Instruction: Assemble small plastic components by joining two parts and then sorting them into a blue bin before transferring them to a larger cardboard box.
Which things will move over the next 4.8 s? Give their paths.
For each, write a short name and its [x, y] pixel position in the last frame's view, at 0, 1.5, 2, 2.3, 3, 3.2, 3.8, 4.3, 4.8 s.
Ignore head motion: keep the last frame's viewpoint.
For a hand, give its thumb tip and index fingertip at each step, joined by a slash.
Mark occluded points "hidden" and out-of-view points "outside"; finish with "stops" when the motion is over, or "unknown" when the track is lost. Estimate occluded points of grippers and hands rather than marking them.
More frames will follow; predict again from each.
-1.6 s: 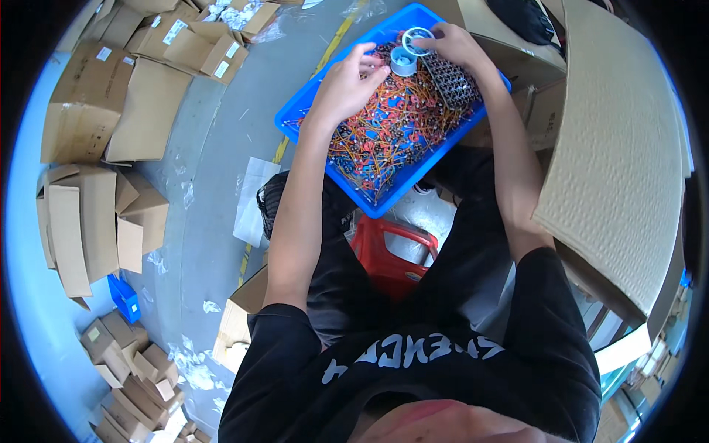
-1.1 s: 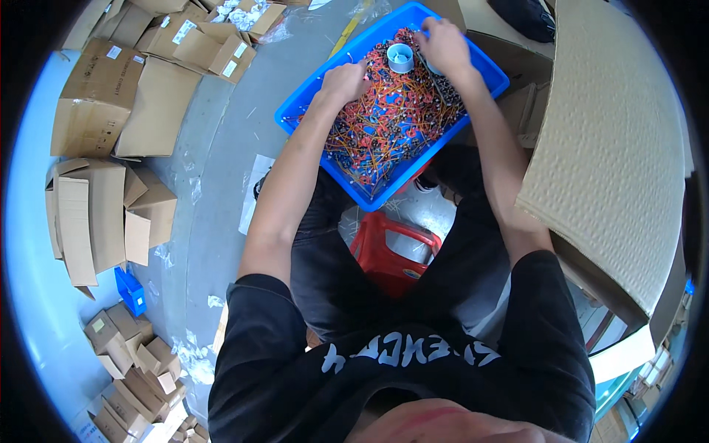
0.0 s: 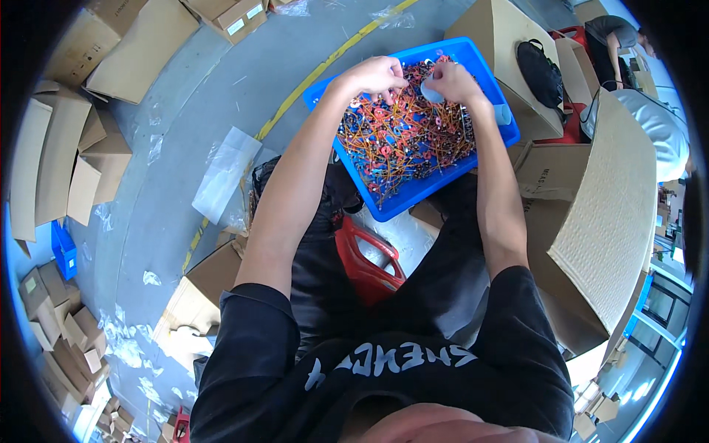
light blue plastic socket cup: [432, 89] [485, 60] [354, 13] [353, 14] [392, 23] [394, 26] [400, 29] [393, 34] [403, 34]
orange wire with contact disc: hidden [475, 10] [419, 31] [390, 35] [409, 26] [409, 29] [405, 30] [398, 34] [408, 33]
left hand: [408, 82]/[396, 81] [455, 45]/[451, 42] [323, 7]/outside [315, 5]/outside [347, 4]/outside [357, 3]/outside [367, 7]/outside [360, 11]/[394, 2] [372, 10]/[411, 7]
right hand: [424, 84]/[434, 83] [467, 34]/[460, 34] [438, 30]/[425, 45] [402, 36]/[396, 55] [422, 22]/[401, 40] [425, 22]/[406, 39] [415, 26]/[410, 37] [409, 30]/[407, 46] [416, 28]/[414, 43]

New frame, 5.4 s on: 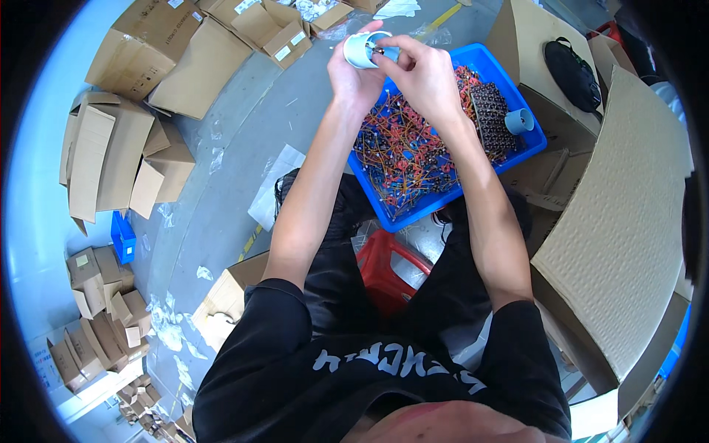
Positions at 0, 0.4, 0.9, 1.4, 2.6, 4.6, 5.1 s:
light blue plastic socket cup: [367, 50] [370, 55] [373, 56] [367, 53] [367, 58] [345, 57] [381, 62]
orange wire with contact disc: [376, 50] [378, 54] [382, 55] [377, 54] [378, 58] [350, 57] [382, 63]
left hand: [346, 36]/[378, 23] [348, 40]/[379, 28] [352, 41]/[384, 30] [346, 36]/[381, 26] [354, 40]/[387, 32] [322, 51]/[348, 38] [360, 38]/[396, 36]
right hand: [377, 60]/[383, 48] [383, 54]/[387, 58] [383, 52]/[393, 61] [376, 65]/[385, 56] [380, 69]/[377, 54] [361, 60]/[372, 56] [373, 62]/[391, 42]

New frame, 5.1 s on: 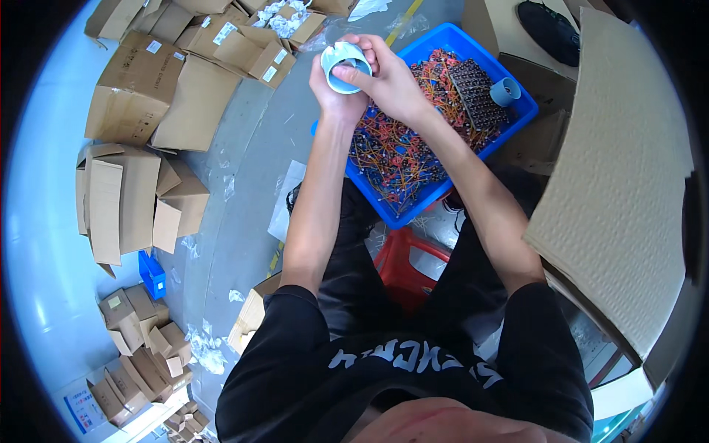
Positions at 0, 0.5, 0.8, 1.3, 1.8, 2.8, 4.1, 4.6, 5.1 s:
light blue plastic socket cup: [347, 69] [359, 64] [344, 70] [368, 73] [484, 89] [486, 101] stops
light blue plastic socket cup: hidden hidden hidden hidden hidden hidden [566, 378] [432, 106] [423, 115]
light blue plastic socket cup: hidden hidden hidden hidden hidden hidden [608, 314] [438, 82] [434, 94]
orange wire with contact disc: [346, 70] [344, 59] [343, 53] [341, 43] hidden hidden hidden hidden hidden
left hand: [320, 52]/[351, 40] [322, 44]/[361, 31] [310, 48]/[341, 39] [346, 43]/[356, 44] [435, 118]/[435, 113] [418, 142]/[412, 140] [404, 122]/[401, 107] [396, 126]/[401, 121] [394, 119]/[392, 118]
right hand: [333, 73]/[350, 47] [352, 70]/[359, 38] [335, 82]/[343, 50] [366, 83]/[376, 54] [477, 84]/[497, 72] unknown

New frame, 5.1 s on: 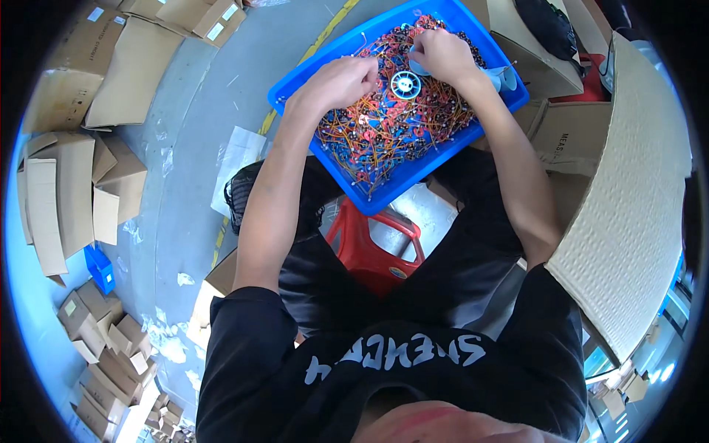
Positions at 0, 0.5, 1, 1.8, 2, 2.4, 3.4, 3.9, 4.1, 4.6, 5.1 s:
light blue plastic socket cup: [405, 85] [405, 85] [405, 85] [392, 48] [361, 16] [320, 2] [304, 0] outside outside outside outside
orange wire with contact disc: hidden hidden hidden hidden outside outside [343, 9] [379, 7] [397, 6] [407, 1] [393, 1]
left hand: [369, 86]/[366, 84] [378, 94]/[368, 86] [410, 60]/[390, 46] [407, 59]/[380, 25] [394, 34]/[352, 2] [308, 0]/outside outside outside outside outside outside
right hand: [413, 54]/[422, 51] [406, 38]/[416, 36] [396, 44]/[398, 49] outside outside [341, 7]/outside [337, 26]/[348, 3] [373, 19]/[389, 0] [386, 18]/outside [400, 15]/outside [385, 17]/[404, 1]

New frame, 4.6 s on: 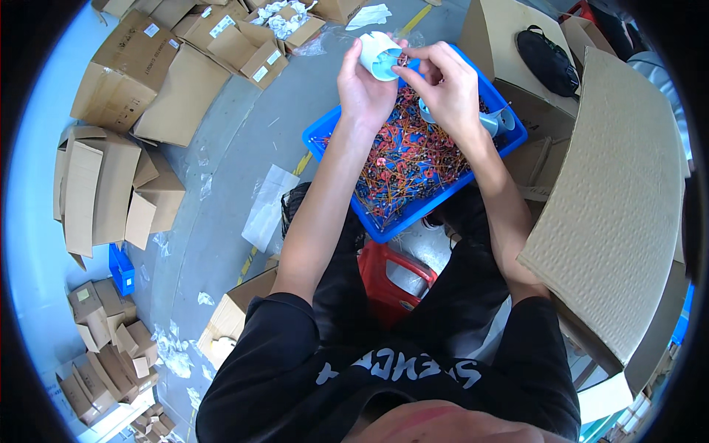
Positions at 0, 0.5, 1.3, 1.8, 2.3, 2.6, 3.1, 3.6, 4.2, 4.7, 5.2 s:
light blue plastic socket cup: [381, 55] [378, 58] [317, 72] [312, 65] [309, 71] [314, 68] [316, 74] [360, 73] [382, 55] [378, 76] [380, 78]
orange wire with contact disc: [403, 60] [394, 61] [327, 73] [326, 65] [315, 70] [322, 68] [322, 73] hidden hidden hidden hidden
left hand: [353, 40]/[380, 33] [348, 43]/[385, 31] [292, 53]/[321, 37] [283, 52]/[313, 31] [285, 58]/[310, 34] [291, 56]/[318, 35] [292, 66]/[314, 54] [324, 48]/[359, 50] [389, 64]/[367, 46] [359, 56]/[366, 54] [356, 59]/[359, 55]
right hand: [399, 72]/[411, 55] [388, 74]/[402, 60] [329, 82]/[335, 70] [324, 68]/[331, 58] [315, 79]/[324, 72] [322, 76]/[326, 72] [323, 82]/[324, 70] [354, 78]/[362, 56] [381, 62]/[393, 38] [381, 83]/[379, 49] [381, 86]/[374, 56]

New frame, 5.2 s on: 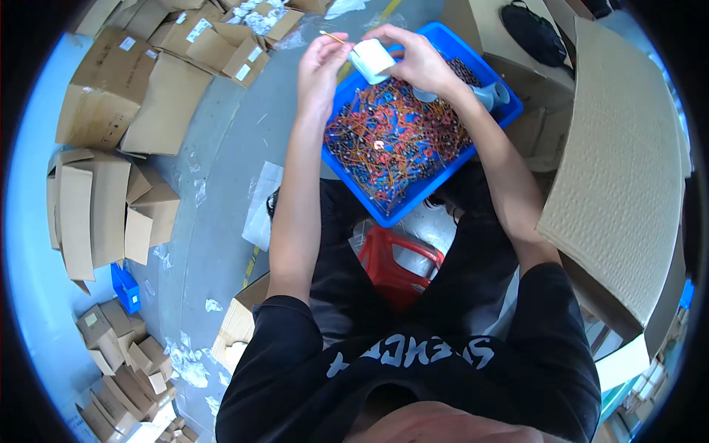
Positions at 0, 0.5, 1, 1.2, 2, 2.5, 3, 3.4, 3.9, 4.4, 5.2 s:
light blue plastic socket cup: [372, 61] [439, 60] [453, 57] stops
light blue plastic socket cup: [425, 92] [425, 92] [425, 92] [428, 89] [309, 70] [304, 73] [340, 59] [342, 64] [335, 60] [345, 50] [355, 44]
orange wire with contact disc: [337, 39] [417, 39] hidden hidden hidden hidden hidden hidden hidden hidden hidden
orange wire with red contact disc: hidden hidden hidden hidden hidden [391, 81] [397, 45] [379, 57] [379, 50] [371, 55] [370, 46]
left hand: [346, 45]/[347, 40] [415, 91]/[413, 86] [373, 111]/[370, 109] [378, 101]/[377, 103] [289, 56]/[311, 48] [288, 56]/[313, 48] [311, 49]/[343, 36] [311, 51]/[343, 40] [303, 45]/[329, 38] [312, 47]/[339, 34] [312, 44]/[337, 18]
right hand: [374, 69]/[364, 40] [437, 52]/[442, 42] [440, 43]/[451, 33] [417, 77]/[428, 66] [381, 120]/[384, 110] [397, 92]/[401, 85] [399, 50]/[397, 38] [380, 64]/[378, 55] [379, 56]/[378, 44] [369, 61]/[371, 48] [366, 57]/[367, 45]

